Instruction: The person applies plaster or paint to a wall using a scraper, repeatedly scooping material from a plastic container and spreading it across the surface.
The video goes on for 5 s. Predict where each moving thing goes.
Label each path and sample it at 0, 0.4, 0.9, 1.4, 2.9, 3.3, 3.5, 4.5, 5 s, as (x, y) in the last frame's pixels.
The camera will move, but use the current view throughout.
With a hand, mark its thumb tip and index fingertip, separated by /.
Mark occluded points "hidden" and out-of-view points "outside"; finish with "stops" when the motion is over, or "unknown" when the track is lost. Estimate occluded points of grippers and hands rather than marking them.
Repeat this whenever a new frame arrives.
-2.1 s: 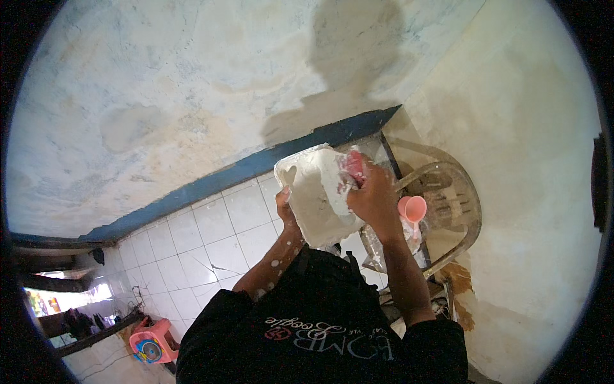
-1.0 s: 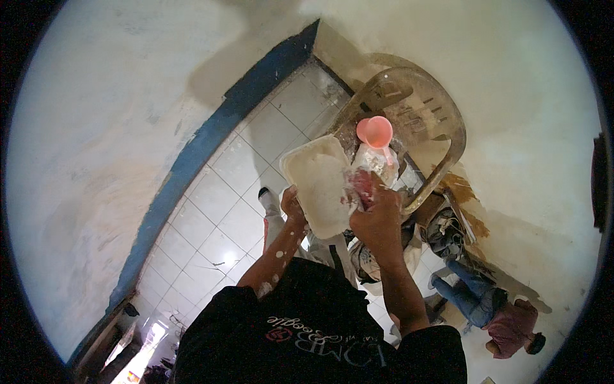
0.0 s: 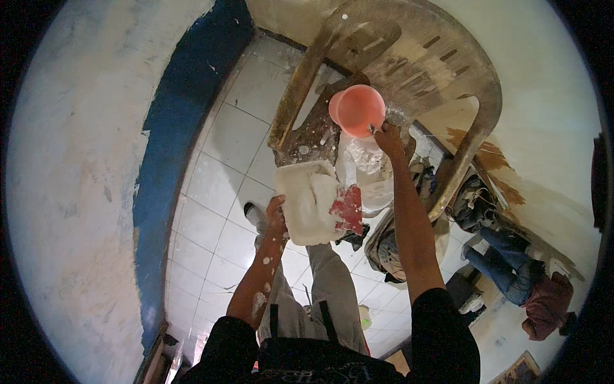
white rectangular plastic plaster container: (310, 203) (312, 186) (327, 172) (329, 166) (331, 160) (317, 174) (316, 179) (248, 233) (168, 302)
red plastic scraper: (346, 210) (344, 192) (357, 178) (362, 177) (366, 172) (354, 183) (356, 186) (255, 269) (128, 374)
pink plastic water dipper: (359, 111) (357, 107) (373, 111) (367, 105) (378, 98) (375, 95) (377, 100) (365, 123) (365, 123)
left hand: (279, 197)/(292, 191) (289, 176)/(302, 173) (297, 150)/(310, 148) (296, 140)/(308, 140) (302, 132)/(315, 133) (282, 153)/(296, 153) (278, 163)/(293, 161) (210, 245)/(242, 216) (147, 320)/(170, 275)
right hand: (371, 131)/(377, 130) (373, 129)/(375, 138) (401, 145)/(400, 139) (394, 153)/(387, 134) (402, 139)/(399, 132) (387, 126)/(382, 126) (386, 129)/(381, 129) (267, 283)/(268, 262) outside/(116, 370)

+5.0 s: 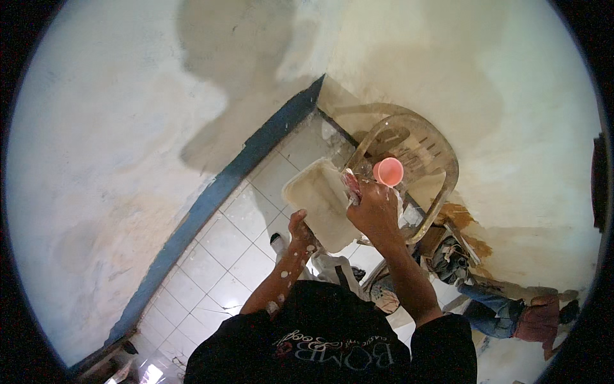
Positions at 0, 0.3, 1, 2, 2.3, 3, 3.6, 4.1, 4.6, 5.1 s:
white rectangular plastic plaster container: (321, 204) (315, 205) (293, 201) (297, 212) (295, 211) (294, 213) stops
red plastic scraper: (351, 186) (335, 189) (298, 203) (316, 193) (305, 198) (320, 181) (300, 204) (308, 203) (312, 211) (305, 220)
left hand: (301, 212)/(320, 197) (295, 210)/(315, 194) (258, 200)/(281, 177) (256, 216)/(280, 185) (255, 214)/(278, 189) (252, 219)/(272, 194) (257, 215)/(279, 189) (258, 219)/(281, 192) stops
right hand: (356, 202)/(354, 179) (345, 206)/(337, 182) (311, 220)/(301, 191) (327, 209)/(312, 185) (321, 210)/(310, 189) (336, 199)/(322, 170) (313, 219)/(307, 198) (324, 210)/(320, 192) (324, 225)/(310, 203) (323, 230)/(309, 211)

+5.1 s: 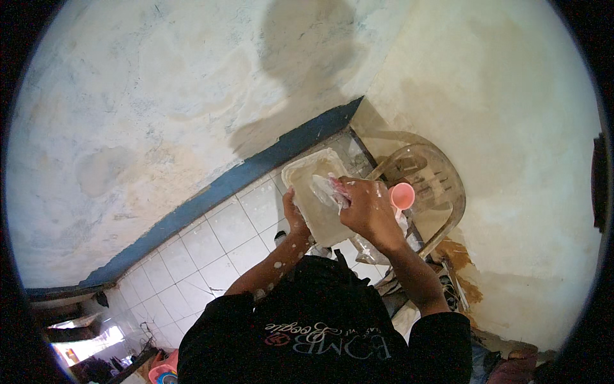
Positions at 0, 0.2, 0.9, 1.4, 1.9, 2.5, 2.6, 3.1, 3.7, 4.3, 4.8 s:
white rectangular plastic plaster container: (319, 196) (324, 198) (323, 204) (324, 204) (322, 203) (320, 202) (320, 201) (321, 203) (323, 206) (313, 205) (305, 201)
red plastic scraper: (336, 190) (340, 180) (327, 195) (337, 191) (346, 187) (346, 185) (352, 182) (343, 191) (359, 188) (319, 201) (313, 195)
left hand: (289, 189)/(314, 176) (292, 192)/(315, 179) (293, 187)/(317, 177) (293, 190)/(319, 177) (288, 190)/(310, 181) (288, 194)/(312, 177) (286, 194)/(311, 178) (287, 195)/(310, 179) (287, 200)/(310, 185) (285, 199)/(308, 186) (277, 196)/(302, 179)
right hand: (348, 201)/(341, 184) (352, 191)/(346, 174) (336, 202)/(332, 190) (341, 206)/(339, 190) (356, 201)/(358, 190) (346, 198)/(349, 189) (353, 197)/(356, 187) (349, 204)/(345, 189) (361, 202)/(356, 178) (328, 215)/(325, 199) (320, 208)/(315, 193)

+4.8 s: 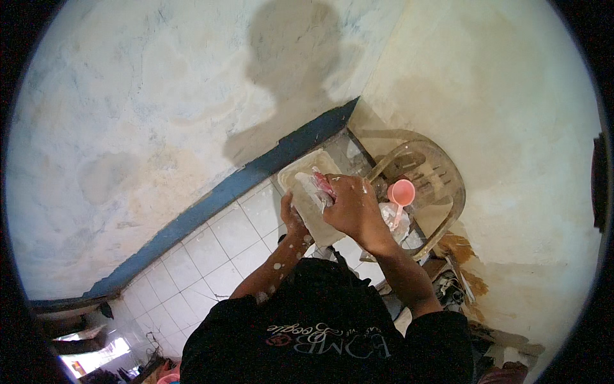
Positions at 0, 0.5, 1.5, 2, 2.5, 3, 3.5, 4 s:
white rectangular plastic plaster container: (313, 196) (304, 185) (308, 153) (330, 135) (349, 129) (365, 146) (371, 154) (364, 175)
red plastic scraper: (321, 187) (310, 169) (322, 128) (352, 104) (372, 99) (395, 119) (398, 139) (386, 159)
left hand: (285, 192)/(308, 176) (271, 177)/(292, 162) (280, 148)/(301, 137) (300, 126)/(318, 117) (320, 118)/(337, 112) (340, 130)/(357, 129) (354, 135)/(369, 141) (349, 160)/(360, 163)
right hand: (329, 199)/(323, 185) (321, 183)/(319, 168) (331, 140)/(327, 123) (358, 111)/(359, 109) (378, 110)/(376, 99) (398, 130)/(397, 122) (399, 149)/(401, 141) (384, 169)/(394, 163)

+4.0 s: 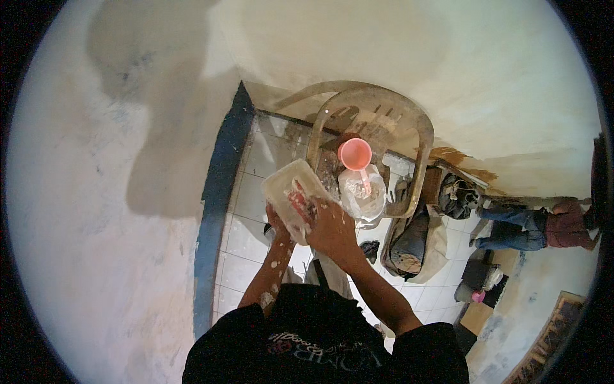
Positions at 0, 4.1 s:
white rectangular plastic plaster container: (296, 200) (313, 182)
red plastic scraper: (301, 204) (306, 188)
pink plastic water dipper: (355, 155) (364, 142)
left hand: (269, 200)/(284, 188) (285, 188)/(298, 176)
right hand: (307, 222)/(315, 199) (372, 171)/(369, 169)

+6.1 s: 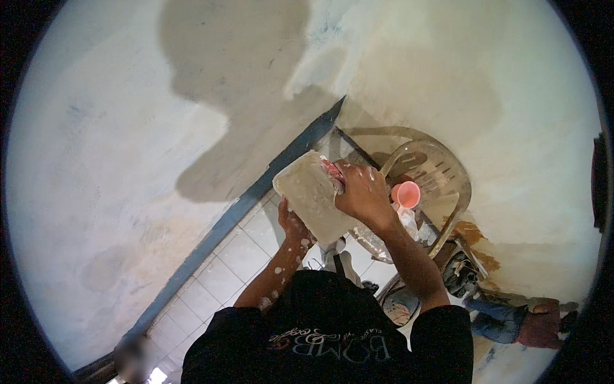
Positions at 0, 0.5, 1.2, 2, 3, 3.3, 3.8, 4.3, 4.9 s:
white rectangular plastic plaster container: (316, 196) (307, 198) (297, 211) (313, 189) (326, 172) (328, 171) (327, 175) (312, 174) (303, 175)
red plastic scraper: (333, 174) (321, 178) (301, 198) (325, 179) (346, 134) (341, 146) (340, 154) (323, 163) (303, 159)
left hand: (282, 198)/(302, 181) (273, 197)/(303, 186) (268, 205)/(298, 192) (287, 190)/(309, 172) (296, 179)/(310, 159) (301, 177)/(314, 157) (296, 177)/(314, 159) (274, 171)/(295, 156) (266, 172)/(286, 156)
right hand: (341, 190)/(331, 163) (333, 194)/(326, 172) (317, 211)/(311, 189) (334, 197)/(324, 174) (359, 147)/(345, 128) (354, 157)/(342, 136) (352, 159)/(342, 143) (338, 171)/(323, 158) (320, 169)/(310, 156)

